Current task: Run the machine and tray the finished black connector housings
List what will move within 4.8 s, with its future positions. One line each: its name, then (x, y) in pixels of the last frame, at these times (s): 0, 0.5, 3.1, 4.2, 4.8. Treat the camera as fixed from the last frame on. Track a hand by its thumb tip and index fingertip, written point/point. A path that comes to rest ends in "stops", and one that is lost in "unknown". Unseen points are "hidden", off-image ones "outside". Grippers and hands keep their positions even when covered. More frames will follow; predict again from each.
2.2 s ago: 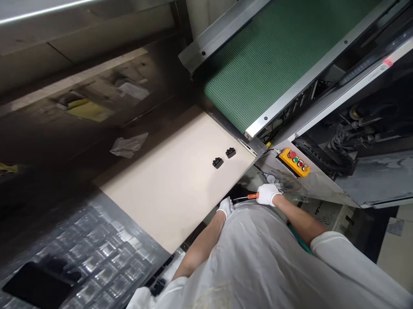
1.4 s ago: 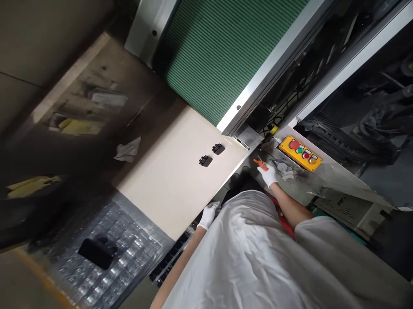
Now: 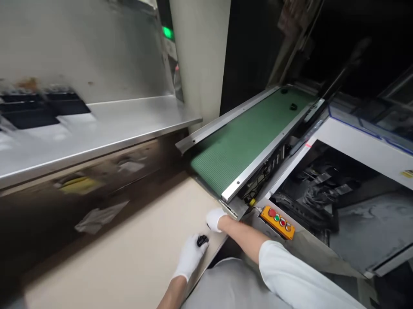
black connector housing: (208, 225) (220, 224) (219, 222) (219, 222) hidden
black connector housing: (284, 90) (284, 90) (284, 90) (237, 122) (133, 284)
black connector housing: (293, 106) (293, 106) (262, 119) (251, 130) (192, 241)
left hand: (210, 241)/(208, 240) (206, 226)/(202, 223) (220, 141)/(206, 129) (232, 131)/(229, 121) (153, 283)/(147, 259)
right hand: (215, 223)/(213, 225) (232, 232)/(224, 221) (260, 117)/(260, 112) (252, 133)/(251, 127) (197, 247)/(184, 240)

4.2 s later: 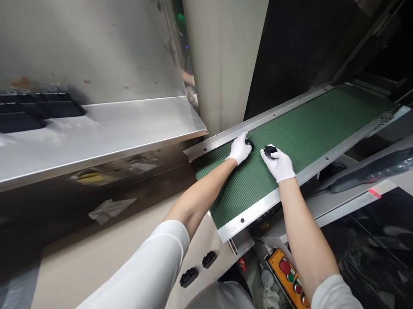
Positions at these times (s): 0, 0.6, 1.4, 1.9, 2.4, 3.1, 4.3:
black connector housing: (249, 143) outside outside outside outside outside outside
black connector housing: (270, 151) outside hidden hidden hidden hidden hidden
left hand: (246, 147)/(246, 134) outside outside outside outside outside outside
right hand: (271, 156)/(272, 146) outside outside outside outside outside outside

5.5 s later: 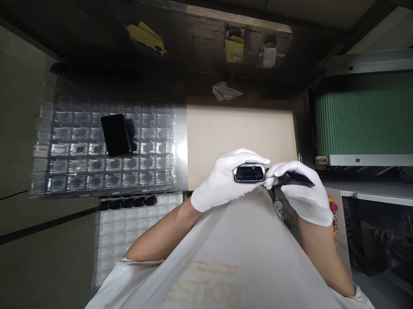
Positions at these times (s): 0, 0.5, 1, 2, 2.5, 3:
black connector housing: (249, 173) (243, 172) (243, 175) (248, 176) (253, 155) (271, 158)
black connector housing: (296, 179) (274, 211) (270, 198) (267, 196) (294, 167) (281, 160)
left hand: (267, 180)/(269, 166) (252, 168)/(261, 161) (250, 167)/(261, 164) (249, 171)/(265, 169) (255, 161)/(256, 155) (268, 163)/(266, 159)
right hand: (280, 187)/(278, 176) (273, 205)/(245, 180) (267, 196)/(250, 190) (265, 199)/(243, 188) (287, 173)/(287, 160) (288, 164)/(284, 159)

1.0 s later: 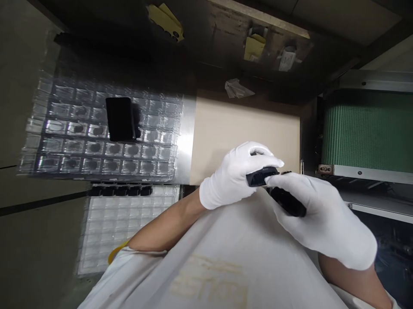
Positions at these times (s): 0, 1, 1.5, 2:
black connector housing: (261, 177) (263, 177) (264, 157) (275, 162)
black connector housing: (288, 202) (281, 200) (302, 173) (284, 165)
left hand: (268, 169)/(282, 167) (264, 173)/(282, 173) (265, 163)/(266, 157) (271, 166)/(269, 162)
right hand: (283, 200)/(267, 192) (279, 203)/(258, 189) (294, 178)/(295, 165) (290, 169)/(287, 164)

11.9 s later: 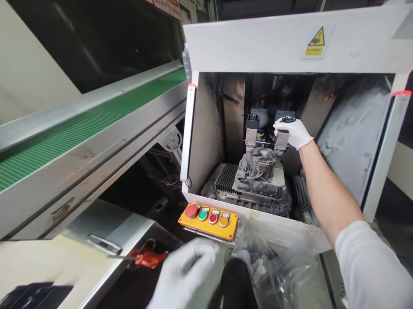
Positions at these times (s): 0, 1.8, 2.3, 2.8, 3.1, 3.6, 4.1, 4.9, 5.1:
black connector housing: hidden (33, 306) (33, 306) (33, 306) (33, 306) (33, 306) (33, 306) outside outside
black connector housing: (252, 123) (195, 234) (191, 236) outside outside outside outside hidden hidden
black connector housing: (286, 123) hidden hidden outside hidden hidden hidden hidden hidden
left hand: (216, 232)/(215, 241) (163, 263)/(193, 220) (169, 262)/(184, 232) unknown

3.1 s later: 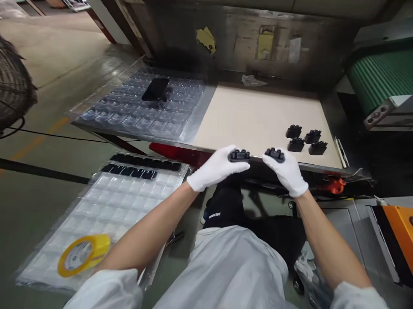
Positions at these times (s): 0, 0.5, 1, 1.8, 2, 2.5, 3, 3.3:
black connector housing: (296, 145) (296, 145) (296, 145) (296, 145) (296, 144) (283, 230) hidden hidden
black connector housing: (318, 149) (318, 149) (318, 149) (314, 150) (317, 152) (306, 259) hidden hidden
black connector housing: (239, 156) (238, 136) (224, 135) (207, 132) (207, 132) (207, 132) hidden hidden
black connector housing: (274, 155) (257, 132) (248, 132) (238, 133) (238, 133) hidden hidden hidden
left hand: (251, 163)/(240, 161) (237, 135)/(231, 135) (236, 138)/(233, 131) (297, 152)/(300, 133) (299, 152)/(300, 136) (299, 227)/(293, 218) unknown
right hand: (259, 157)/(266, 158) (249, 137)/(253, 133) (248, 138)/(248, 134) (310, 154)/(310, 140) (309, 153)/(315, 144) (317, 247)/(308, 248) unknown

